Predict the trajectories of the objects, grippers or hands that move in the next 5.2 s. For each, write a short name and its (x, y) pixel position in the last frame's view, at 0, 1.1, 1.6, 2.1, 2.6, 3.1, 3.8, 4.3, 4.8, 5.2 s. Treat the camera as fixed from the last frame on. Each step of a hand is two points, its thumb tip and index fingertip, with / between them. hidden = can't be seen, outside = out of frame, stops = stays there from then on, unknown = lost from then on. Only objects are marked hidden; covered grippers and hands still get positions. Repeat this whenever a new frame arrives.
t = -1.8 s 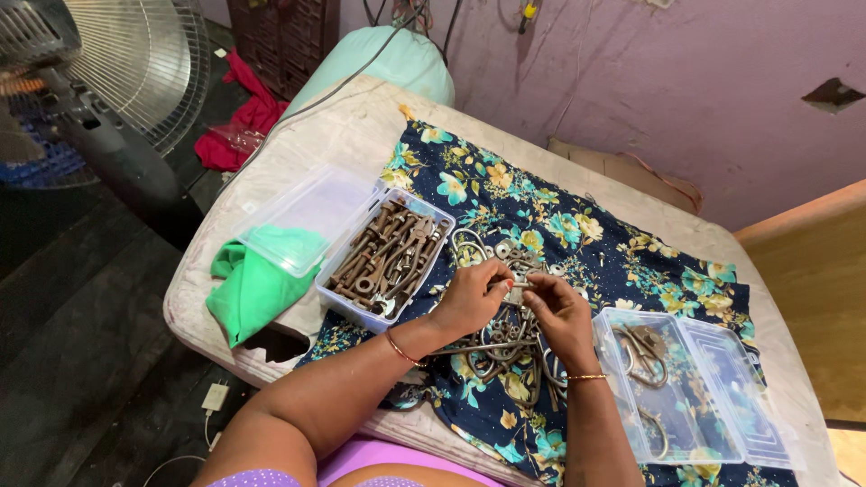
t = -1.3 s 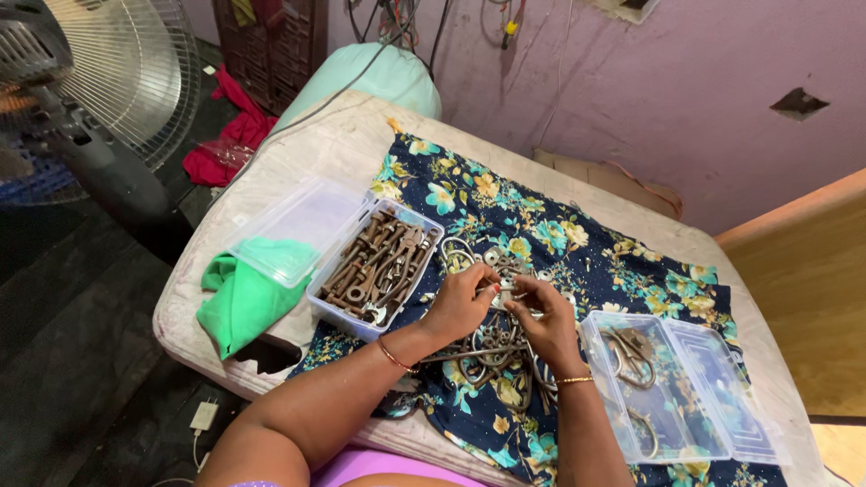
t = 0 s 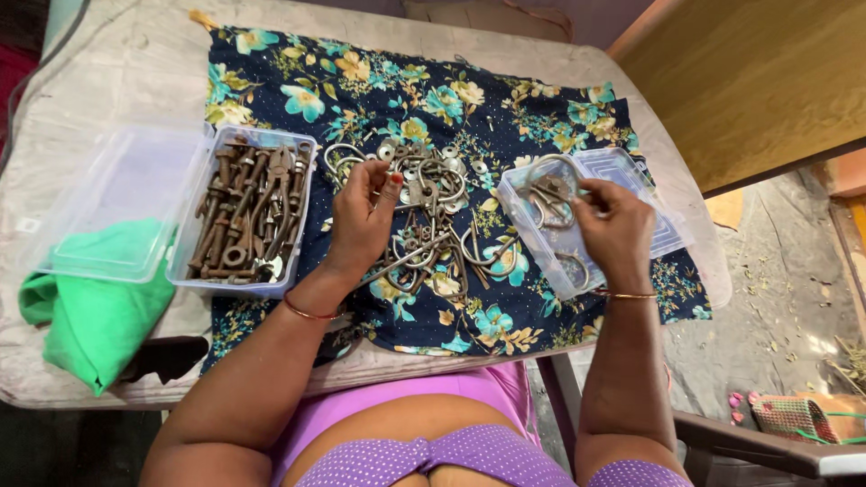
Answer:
steel J-shaped hook bolt: (558, 162) (538, 198) (538, 203) stops
left hand: (400, 177)/(391, 171) (401, 185)/(393, 183) (396, 178)/(386, 174) (348, 163)/(352, 159) (334, 161)/(334, 159) (296, 168)/(313, 161) (307, 167)/(316, 159) (298, 166)/(312, 160) (298, 165)/(315, 160) (294, 167)/(306, 158)
right hand: (575, 200)/(582, 183) (557, 225)/(550, 208) (505, 199)/(508, 182) (401, 214)/(394, 207) (411, 207)/(400, 198) (354, 171)/(350, 162) (377, 173)/(377, 172) (369, 136)/(361, 137) (386, 165)/(382, 161) (368, 169)/(367, 163)

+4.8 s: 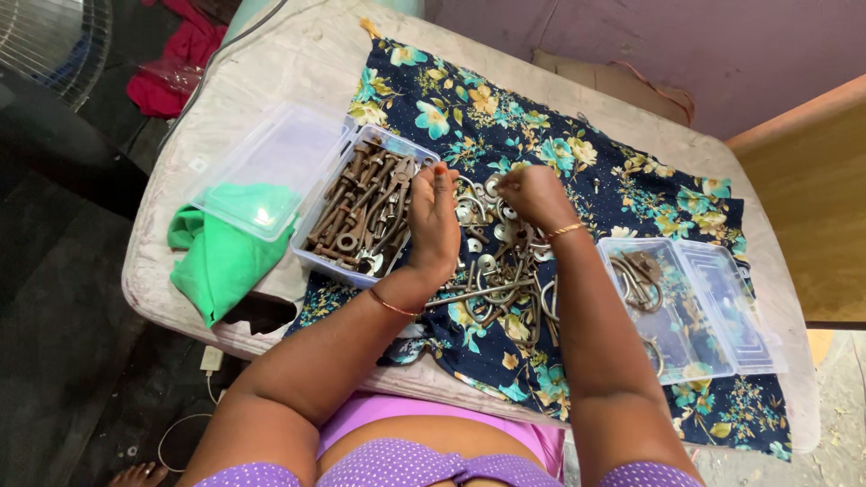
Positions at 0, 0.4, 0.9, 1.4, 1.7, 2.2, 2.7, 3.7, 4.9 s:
steel J-shaped hook bolt: hidden hidden (497, 216) (530, 204) (541, 198) (548, 195) (553, 192) (552, 196) (630, 271)
steel J-shaped hook bolt: hidden hidden hidden (477, 211) (481, 208) (486, 207) (509, 236) (521, 245) (516, 243)
left hand: (439, 171)/(448, 170) (435, 171)/(442, 166) (476, 182)/(467, 176) (462, 234)/(462, 222) (457, 221)/(457, 205) (476, 216)/(474, 199) (508, 230)/(507, 226) (522, 228)/(510, 215) (510, 236)/(506, 222)
right hand: (500, 193)/(497, 188) (479, 191)/(478, 185) (512, 233)/(514, 238) (539, 226)/(537, 222) (548, 218)/(548, 215) (556, 213)/(556, 211) (561, 211)/(558, 208) (566, 217)/(565, 205) (650, 281)/(647, 268)

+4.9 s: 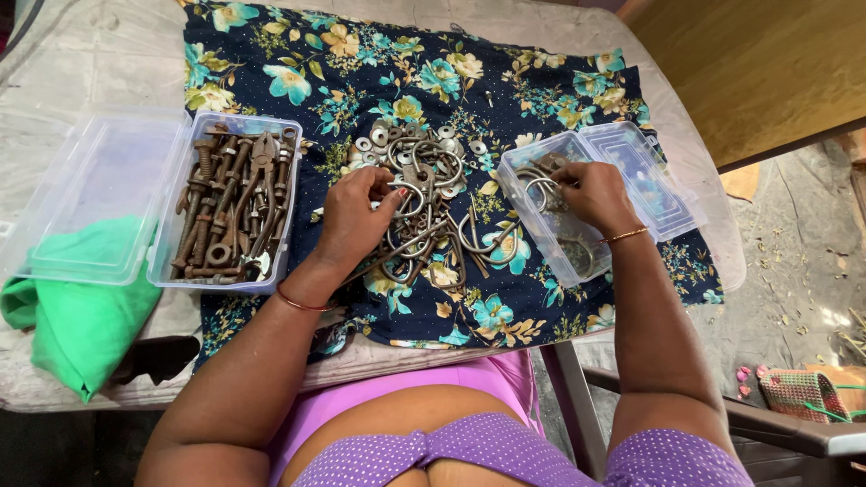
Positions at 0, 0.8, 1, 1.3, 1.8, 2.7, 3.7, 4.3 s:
steel J-shaped hook bolt: (409, 199) (409, 194) (405, 197) (383, 182) (374, 174) (397, 173) (402, 181) (388, 177)
left hand: (400, 193)/(391, 180) (402, 190)/(389, 181) (385, 179)/(379, 172) (367, 173)/(365, 164) (371, 171)/(369, 165) (377, 181)/(376, 176) (370, 173)/(367, 172) (368, 170)/(369, 172)
right hand: (561, 189)/(555, 176) (569, 179)/(558, 169) (499, 174)/(497, 165) (407, 230)/(396, 215) (397, 219)/(391, 206) (430, 154)/(418, 184) (438, 150)/(413, 180) (411, 175)/(405, 178)

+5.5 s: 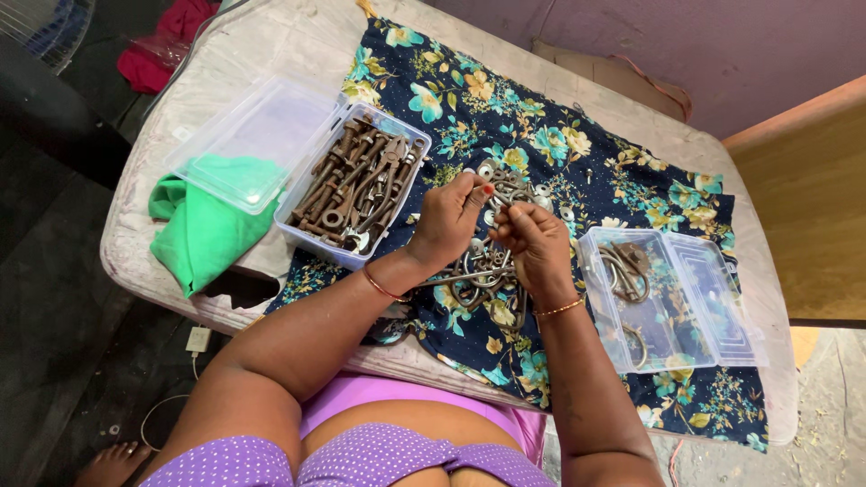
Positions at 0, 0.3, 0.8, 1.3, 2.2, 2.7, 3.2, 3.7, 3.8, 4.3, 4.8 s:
steel J-shaped hook bolt: (499, 200) (505, 200) (504, 207) (501, 202) (473, 182) (469, 180) (500, 211) (498, 207) stops
left hand: (491, 186)/(486, 191) (491, 187)/(486, 190) (497, 192)/(490, 195) (489, 185)/(490, 190) (478, 177)/(478, 184) (475, 173)/(476, 187) (488, 197)/(482, 200) (488, 196)/(484, 200) stops
right hand: (517, 210)/(509, 209) (521, 211)/(502, 207) (527, 200)/(511, 227) (503, 210)/(518, 204) (590, 169)/(594, 165) (537, 218)/(535, 208) (532, 198)/(501, 230) (513, 214)/(498, 226) (504, 218)/(501, 219) (529, 203)/(504, 229) (513, 212)/(505, 213)

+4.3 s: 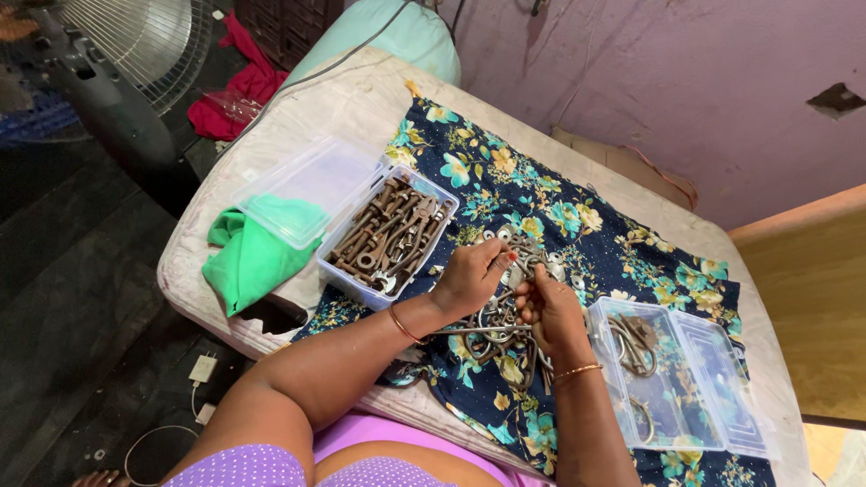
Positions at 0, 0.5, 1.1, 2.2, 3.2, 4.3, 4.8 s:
right hand: (548, 265)/(524, 287) (534, 272)/(526, 272) (542, 267)/(528, 291) (556, 265)/(528, 272) (536, 276)/(539, 265) stops

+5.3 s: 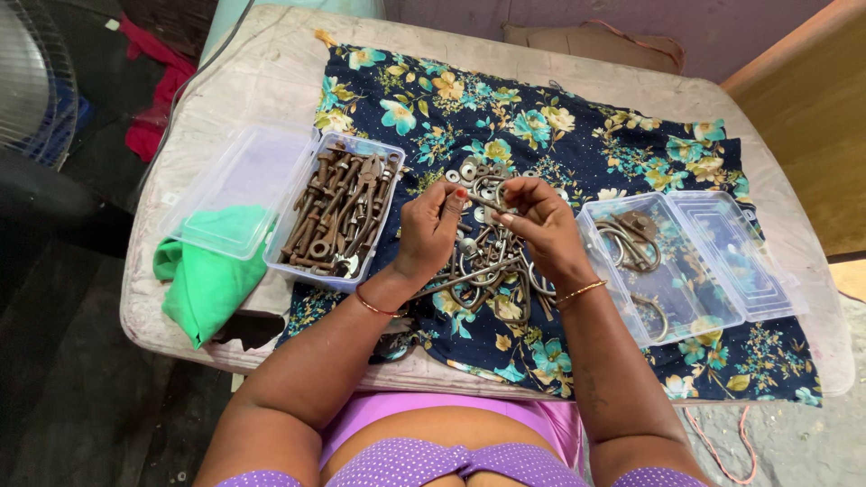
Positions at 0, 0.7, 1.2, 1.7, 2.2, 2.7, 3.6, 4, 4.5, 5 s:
steel J-shaped hook bolt: (484, 203) (482, 201) (481, 201) (482, 201) (482, 197) (486, 199) (653, 234) (657, 226) (641, 229) (643, 227)
left hand: (462, 192)/(466, 197) (461, 190)/(463, 196) (461, 190)/(462, 195) (461, 189)/(463, 194) (460, 188)/(462, 193) (464, 188)/(465, 192) (488, 206)/(481, 196) stops
right hand: (507, 213)/(507, 188) (507, 210)/(508, 189) (506, 210)/(503, 190) (502, 217)/(505, 197) (503, 209)/(500, 202) (494, 214)/(500, 190) (664, 252)/(677, 245) (668, 246)/(678, 242) (655, 243)/(660, 237) (675, 233)/(672, 229)

